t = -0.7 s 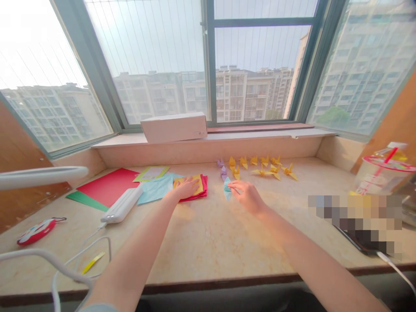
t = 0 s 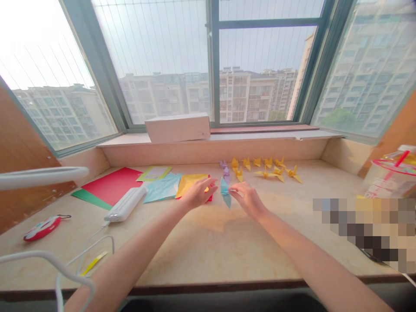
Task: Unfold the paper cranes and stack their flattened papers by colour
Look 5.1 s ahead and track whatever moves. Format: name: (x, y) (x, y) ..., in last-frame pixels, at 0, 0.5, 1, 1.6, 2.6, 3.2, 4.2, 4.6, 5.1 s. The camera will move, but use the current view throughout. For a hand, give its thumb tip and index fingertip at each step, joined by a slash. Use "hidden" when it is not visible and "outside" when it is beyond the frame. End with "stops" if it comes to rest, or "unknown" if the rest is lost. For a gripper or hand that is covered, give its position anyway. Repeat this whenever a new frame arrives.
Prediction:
light blue origami crane paper: (225, 192) (218, 192) (221, 189) (223, 192) (223, 195) (222, 206) (221, 206) (222, 196) (226, 192)
left hand: (215, 188)/(219, 183) (212, 194)/(214, 197) (215, 192)/(213, 195) (223, 200)/(220, 195) (224, 203)/(218, 200) (221, 200)/(211, 210) (221, 202)/(217, 208) (217, 196)/(218, 197) (224, 200)/(223, 203)
right hand: (230, 191)/(227, 192) (230, 188)/(230, 189) (233, 187)/(232, 187) (227, 192)/(226, 196) (228, 194)/(227, 196) (223, 202)/(219, 200) (222, 205)/(221, 205) (225, 198)/(225, 199) (231, 193)/(230, 192)

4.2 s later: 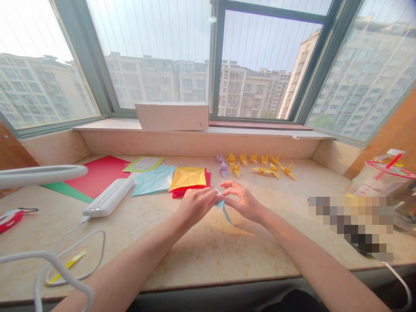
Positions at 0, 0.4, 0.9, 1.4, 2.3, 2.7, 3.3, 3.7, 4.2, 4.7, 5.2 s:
light blue origami crane paper: (220, 202) (222, 191) (227, 187) (226, 190) (218, 189) (218, 189) (219, 186) (221, 189) (220, 190) (216, 190) (221, 199)
left hand: (221, 198)/(216, 203) (217, 191)/(218, 192) (225, 195)/(222, 199) (221, 191)/(215, 195) (220, 190)/(216, 193) (222, 193)/(218, 195) (221, 192)/(220, 195) (218, 196)/(219, 199) (219, 189)/(211, 198) (212, 193)/(215, 188) (217, 200)/(224, 187)
right hand: (222, 200)/(220, 200) (226, 193)/(225, 194) (233, 188)/(231, 187) (234, 186)/(233, 179) (226, 197)/(220, 187) (222, 196)/(221, 192) (227, 192)/(223, 187) (225, 191)/(224, 182) (226, 194)/(224, 183) (229, 188)/(224, 183) (229, 186)/(227, 177)

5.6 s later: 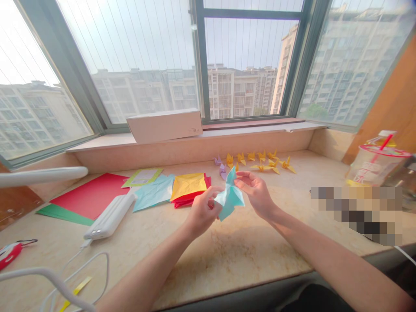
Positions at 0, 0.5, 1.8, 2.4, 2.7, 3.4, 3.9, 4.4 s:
light blue origami crane paper: (229, 197) (221, 205) (219, 200) (220, 199) (222, 201) (220, 195) (228, 208) (220, 196)
left hand: (220, 206)/(224, 193) (223, 201)/(223, 196) (210, 201)/(208, 208) (211, 186)/(211, 202) (215, 193)/(210, 207) (211, 187)/(211, 196) (221, 195)/(217, 205) (208, 185)/(200, 200)
right hand: (235, 181)/(236, 176) (228, 192)/(229, 186) (227, 192)/(226, 181) (230, 189)/(227, 186) (230, 189)/(230, 192) (233, 182)/(234, 185) (235, 179)/(234, 184) (236, 179)/(233, 188)

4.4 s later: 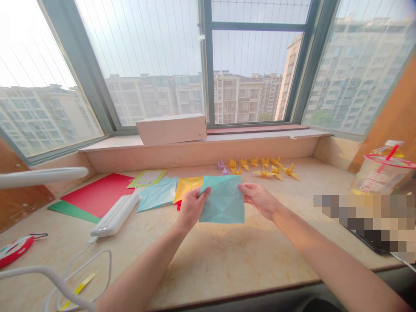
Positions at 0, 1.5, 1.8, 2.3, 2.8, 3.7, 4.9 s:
light blue origami crane paper: (222, 199) hidden (159, 191) (156, 193) stops
yellow paper crane: (236, 172) (236, 172) (236, 172) (236, 172) (237, 176) (219, 191) (221, 191)
right hand: (238, 184)/(235, 192) (238, 186)/(239, 193) (237, 189)/(239, 195) (244, 176)/(243, 172) (237, 170)/(239, 177) (230, 182)/(227, 184) (228, 188)/(221, 190)

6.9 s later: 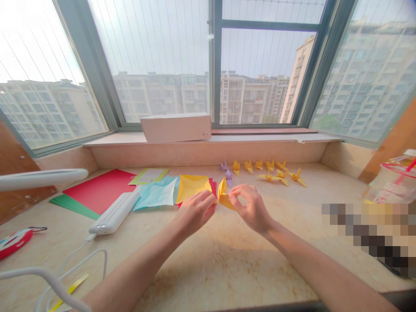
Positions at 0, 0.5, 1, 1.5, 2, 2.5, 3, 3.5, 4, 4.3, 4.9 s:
yellow paper crane: (223, 195) (215, 192) (217, 198) (221, 202) (225, 205) (217, 195) (222, 196) stops
left hand: (214, 205)/(213, 208) (223, 201)/(220, 195) (215, 205)/(216, 203) (216, 213)/(217, 214) (219, 214)/(219, 217) (216, 206)/(215, 208) (223, 202)/(222, 198) (220, 203)/(220, 202) (218, 199)/(217, 200) (220, 202)/(216, 205) (216, 197)/(216, 197)
right hand: (231, 195)/(230, 200) (226, 197)/(223, 197) (228, 195)/(229, 200) (228, 197)/(227, 187) (227, 198)/(228, 190) (231, 190)/(229, 186) (223, 204)/(222, 200) (226, 204)/(223, 188) (228, 203)/(223, 204) (226, 200)/(221, 202) (233, 199)/(222, 195)

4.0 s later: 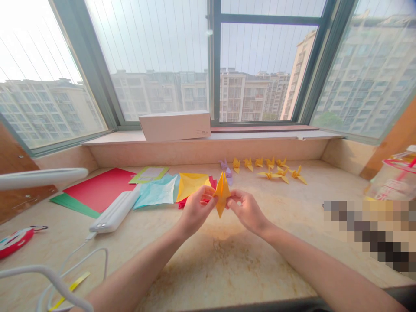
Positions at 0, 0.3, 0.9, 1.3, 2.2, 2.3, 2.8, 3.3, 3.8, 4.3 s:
left hand: (218, 197)/(217, 198) (219, 200)/(216, 203) (216, 195)/(216, 195) (223, 202)/(215, 198) (219, 196)/(216, 192) (218, 195)/(215, 190) (217, 200)/(217, 200) (217, 201)/(216, 200) (217, 197)/(213, 191) (222, 201)/(219, 193)
right hand: (228, 201)/(223, 201) (225, 198)/(221, 199) (233, 197)/(222, 193) (230, 199)/(222, 199) (223, 202)/(223, 200) (224, 200)/(222, 197) (224, 199)/(222, 196) (225, 201)/(224, 205) (228, 194)/(225, 192) (226, 198)/(223, 192)

